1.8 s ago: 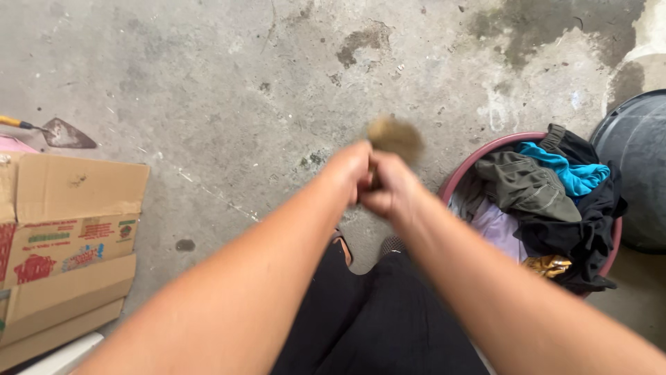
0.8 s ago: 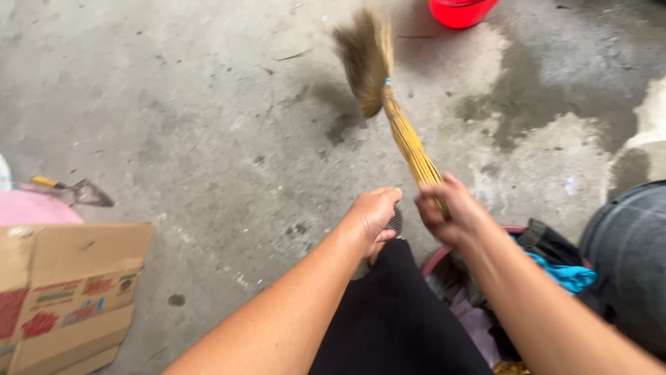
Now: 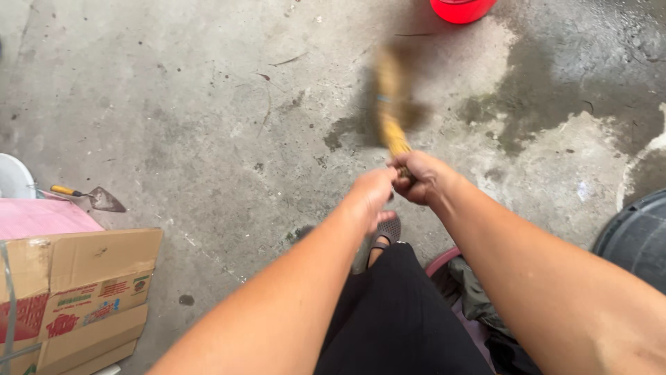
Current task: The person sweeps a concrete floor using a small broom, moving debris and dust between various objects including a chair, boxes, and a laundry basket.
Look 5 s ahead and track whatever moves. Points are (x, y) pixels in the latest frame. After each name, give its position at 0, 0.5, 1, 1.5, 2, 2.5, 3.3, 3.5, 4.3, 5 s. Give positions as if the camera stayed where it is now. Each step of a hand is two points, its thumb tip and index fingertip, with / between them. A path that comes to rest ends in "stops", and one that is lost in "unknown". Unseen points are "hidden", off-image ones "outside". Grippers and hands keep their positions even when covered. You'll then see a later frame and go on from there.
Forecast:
small straw broom: (390, 120) (399, 111) (220, 27) (284, 123) outside outside (198, 90) (181, 4) outside outside
left hand: (395, 171)/(396, 172) (337, 160)/(343, 159) (234, 133)/(245, 136) (237, 111)/(246, 122) outside/(281, 10) (252, 17)/(257, 41) (135, 34)/(153, 55) (106, 39)/(127, 59) outside outside
right hand: (388, 162)/(392, 163) (375, 182)/(394, 167) (288, 127)/(304, 98) (328, 105)/(324, 98) outside outside (229, 70)/(232, 64) outside/(236, 3) outside outside

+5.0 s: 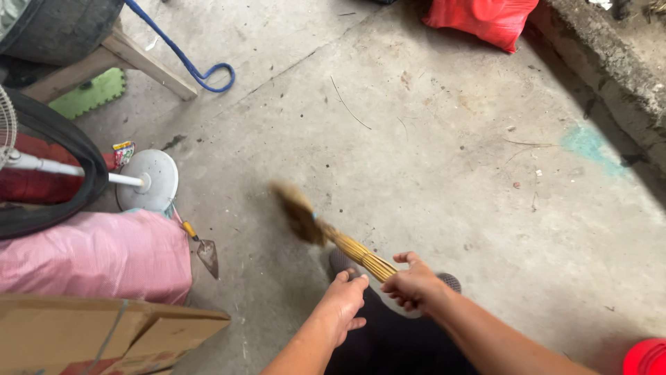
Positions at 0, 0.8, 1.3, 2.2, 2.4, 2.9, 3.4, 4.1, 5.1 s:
small straw broom: (333, 235) (276, 128) (378, 88) (525, 129) (572, 154) (528, 124) (594, 129) (583, 65) outside
left hand: (365, 277)/(354, 275) (283, 193)/(275, 193) (300, 151)/(295, 161) (393, 63)/(383, 68) (401, 54)/(392, 60) (399, 1)/(393, 9) outside/(396, 3) outside outside
right hand: (385, 287)/(396, 259) (298, 173)/(314, 162) (416, 112)/(420, 115) (514, 186)/(532, 187) (487, 242)/(513, 256) (495, 116)/(495, 119) (533, 173)/(532, 185) (556, 100)/(559, 104) (489, 14)/(485, 26)

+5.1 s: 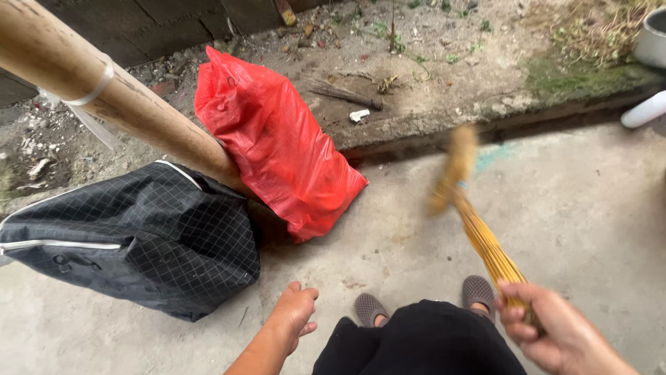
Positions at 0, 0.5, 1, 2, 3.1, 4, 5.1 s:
small straw broom: (469, 216) (392, 213) (630, 256) hidden (474, 207) (350, 276) outside
left hand: (316, 292)/(300, 283) (316, 297)/(304, 285) (370, 265)/(355, 255) (490, 207)/(457, 202) (368, 273)/(347, 261) (315, 352)/(299, 343) outside
right hand: (507, 290)/(507, 291) (424, 237)/(420, 247) (665, 293)/outside unknown

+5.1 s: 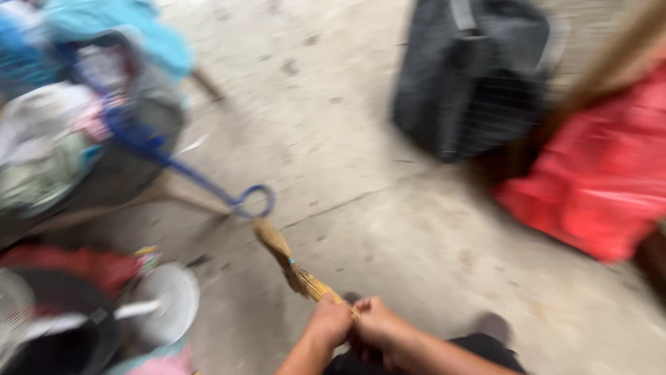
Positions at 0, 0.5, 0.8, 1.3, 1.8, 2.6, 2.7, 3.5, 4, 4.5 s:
small straw broom: (303, 279) (396, 207) (422, 221) (444, 262) (397, 290) outside outside (297, 320) (182, 368) (393, 204)
left hand: (348, 304)/(340, 293) (264, 287)/(259, 279) (364, 261)/(363, 267) (465, 289)/(457, 296) (430, 344)/(435, 346) outside/(254, 335) outside/(231, 361) outside outside (84, 323)/(145, 287)
right hand: (349, 325)/(358, 308) (419, 232)/(418, 238) (401, 291)/(410, 288) (448, 294)/(446, 297) (429, 368)/(436, 349) outside outside outside (237, 369)/(242, 369) (403, 229)/(405, 235)

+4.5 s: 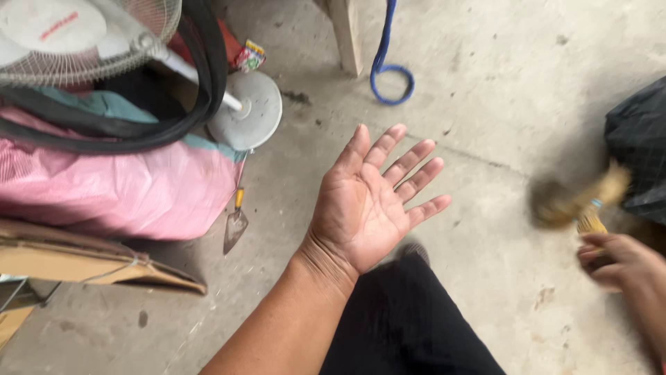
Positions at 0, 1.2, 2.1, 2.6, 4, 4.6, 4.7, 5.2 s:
small straw broom: (590, 214) (580, 235) outside outside (658, 162) (429, 201) (393, 246) outside
left hand: (356, 131)/(401, 129) (378, 136)/(432, 140) outside outside outside outside/(369, 371) outside outside
right hand: (577, 245)/(570, 250) (541, 286)/(548, 295) (650, 219)/(646, 225) (522, 101)/(523, 108) (613, 147)/(619, 153) (452, 237)/(459, 239) (422, 278)/(430, 281) outside

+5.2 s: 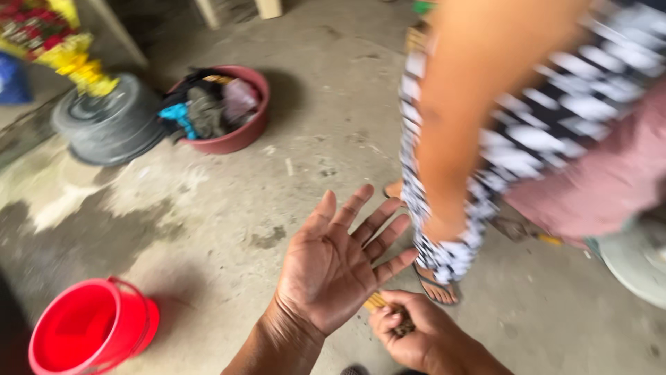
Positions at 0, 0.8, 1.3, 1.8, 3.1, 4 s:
small straw broom: (375, 302) (301, 87) (276, 45) outside outside outside
left hand: (329, 194)/(379, 188) (228, 26)/(256, 22) outside outside outside outside
right hand: (389, 291)/(388, 300) (315, 101)/(318, 106) (297, 41)/(298, 53) outside outside outside

